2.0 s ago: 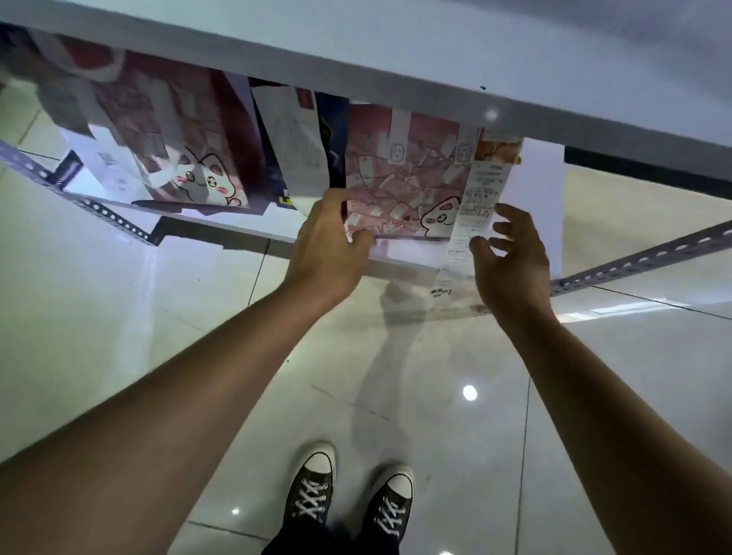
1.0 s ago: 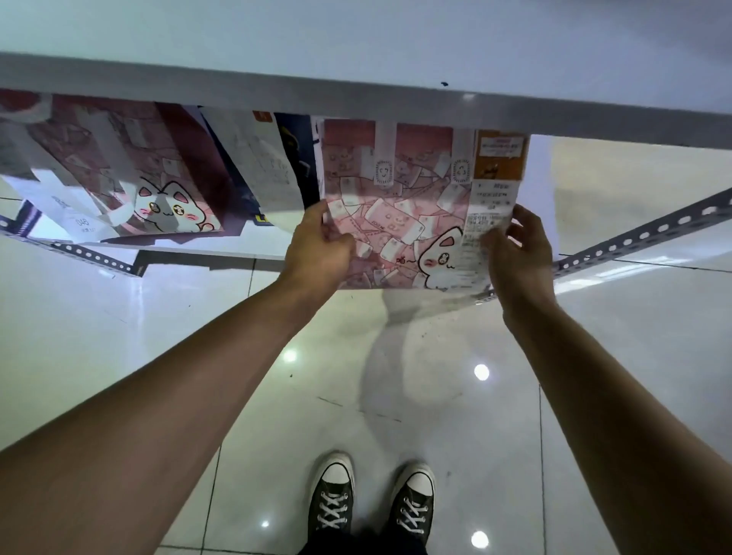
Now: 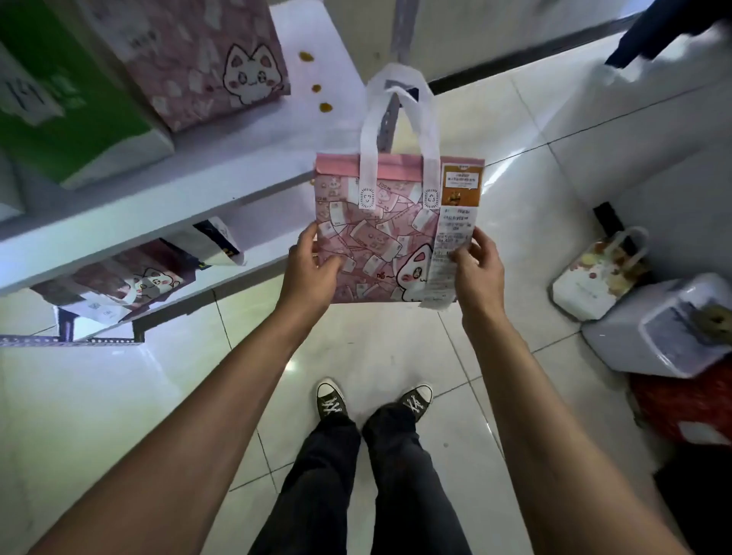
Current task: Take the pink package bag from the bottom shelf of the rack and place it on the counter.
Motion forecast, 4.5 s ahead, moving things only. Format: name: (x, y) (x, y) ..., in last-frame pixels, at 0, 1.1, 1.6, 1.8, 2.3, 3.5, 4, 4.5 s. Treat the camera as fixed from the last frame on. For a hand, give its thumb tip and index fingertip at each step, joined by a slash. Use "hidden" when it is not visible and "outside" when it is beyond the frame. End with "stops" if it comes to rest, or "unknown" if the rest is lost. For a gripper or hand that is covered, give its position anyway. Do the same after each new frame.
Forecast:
pink cat-print bag with receipt: (396, 231) outside outside outside outside outside outside outside
left hand: (339, 253)/(331, 219) outside outside outside outside outside outside outside
right hand: (462, 250)/(468, 227) outside outside unknown

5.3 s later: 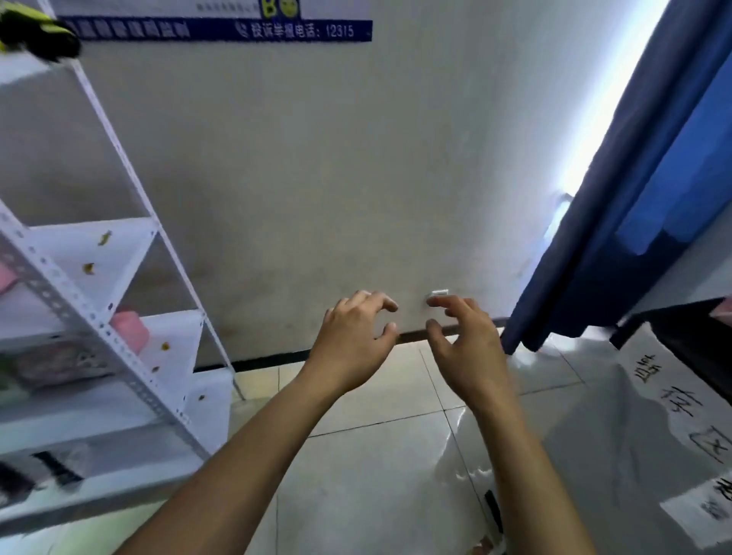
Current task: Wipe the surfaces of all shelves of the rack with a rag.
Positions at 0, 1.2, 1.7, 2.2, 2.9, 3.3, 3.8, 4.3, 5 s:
yellow and black rag: (37, 33) (37, 33) (37, 33) (19, 52) outside outside outside outside outside
left hand: (386, 318)/(390, 305) (165, 179)/(159, 175) (66, 85)/(53, 71) (19, 86)/outside (20, 99)/outside (17, 102)/outside (15, 98)/outside (6, 92)/outside outside
right hand: (423, 318)/(421, 299) (178, 170)/(164, 161) (70, 13)/outside outside outside outside outside outside outside

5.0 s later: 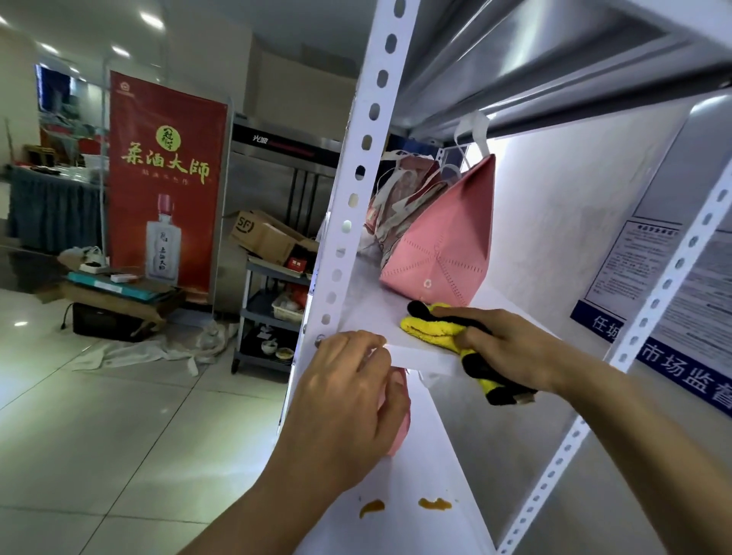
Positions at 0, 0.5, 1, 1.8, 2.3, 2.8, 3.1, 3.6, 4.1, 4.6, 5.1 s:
yellow and black rag: (460, 346) (421, 323) (381, 316) (457, 338) (423, 343) (456, 356) (481, 349) (510, 344) (525, 407) (454, 486) (419, 501)
left hand: (388, 371)/(381, 375) (385, 366)/(381, 370) (375, 365)/(378, 367) (378, 362)/(378, 360) (378, 358)/(376, 366) (388, 364)/(384, 356) (402, 362)/(402, 345) (398, 376)/(404, 334) (405, 449)/(423, 404) outside/(357, 520) outside/(337, 547)
right hand: (447, 322)/(419, 307) (411, 303)/(391, 290) (369, 295)/(345, 285) (443, 312)/(441, 316) (411, 321)/(394, 305) (448, 322)/(433, 316) (469, 321)/(475, 348) (508, 326)/(510, 346) (536, 426)/(528, 382) (464, 488)/(451, 463) (417, 513)/(419, 480)

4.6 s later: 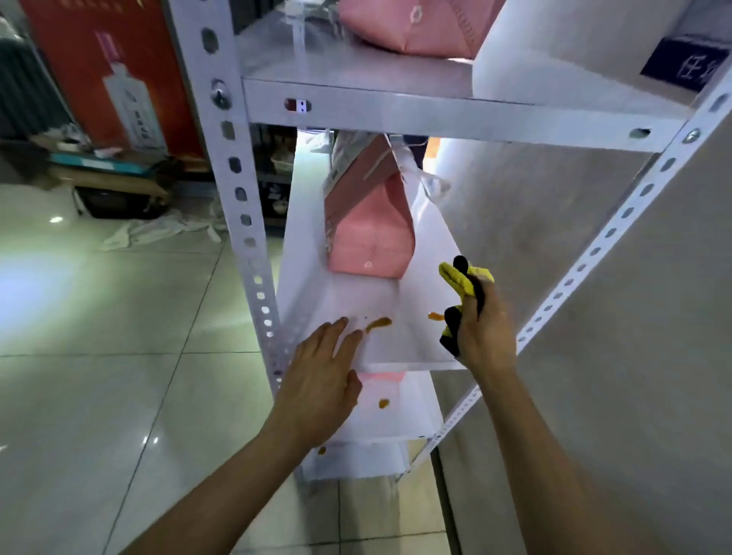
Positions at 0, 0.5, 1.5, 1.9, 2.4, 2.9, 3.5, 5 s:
yellow and black rag: (462, 296) (430, 315) (344, 331) (314, 328) (371, 329) (435, 294) (430, 293) (327, 339)
left hand: (349, 377)/(356, 334) (340, 388)/(341, 357) (331, 394)/(327, 365) (315, 419)/(322, 396) (313, 425)/(321, 414) (313, 427)/(319, 422) (323, 416)/(333, 370) (299, 431)/(311, 400)
right hand: (471, 295)/(457, 273) (423, 324)/(425, 297) (345, 345)/(334, 315) (317, 341)/(298, 316) (383, 336)/(382, 309) (426, 298)/(434, 279) (418, 303)/(427, 277) (337, 354)/(322, 327)

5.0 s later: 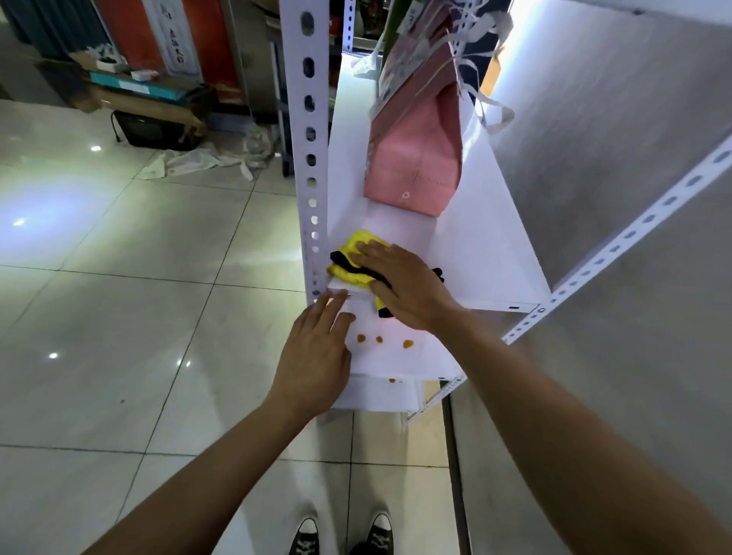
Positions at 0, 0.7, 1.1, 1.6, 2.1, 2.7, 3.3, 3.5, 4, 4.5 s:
yellow and black rag: (366, 264) (431, 327) (431, 415) (340, 346) (386, 358) (409, 361) (351, 354) (348, 337) (354, 335) (442, 339)
left hand: (334, 346)/(347, 321) (349, 411)/(357, 377) (362, 437)/(365, 403) (339, 425)/(338, 393) (346, 411)/(349, 379) (350, 405)/(348, 367) (343, 413)/(333, 378) (337, 425)/(330, 388) (338, 427)/(339, 390) (353, 413)/(355, 374)
right hand: (375, 280)/(362, 252) (443, 354)/(435, 315) (438, 396)/(427, 371) (332, 356)/(319, 341) (376, 363)/(374, 339) (401, 371)/(402, 348) (345, 358)/(336, 337) (336, 337)/(336, 316) (346, 337)/(344, 316) (430, 343)/(452, 328)

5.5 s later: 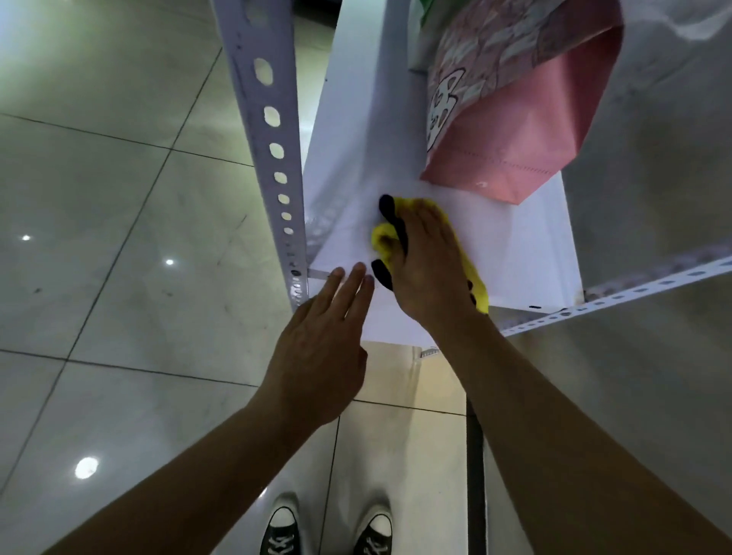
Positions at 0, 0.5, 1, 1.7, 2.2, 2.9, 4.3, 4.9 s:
yellow and black rag: (414, 244) (407, 321) (430, 343) (421, 283) (372, 296) (325, 283) (336, 319) (430, 241)
left hand: (360, 340)/(366, 266) (347, 413)/(356, 353) (346, 406)/(347, 364) (357, 371)/(356, 331) (357, 366)/(354, 331) (344, 364)/(343, 338) (359, 350)/(357, 346) (353, 357)/(351, 322)
right hand: (380, 244)/(393, 195) (420, 343)/(419, 302) (441, 330)/(437, 310) (412, 289)/(428, 269) (372, 306)/(372, 283) (321, 295)/(311, 277) (345, 336)/(338, 317) (403, 240)/(423, 223)

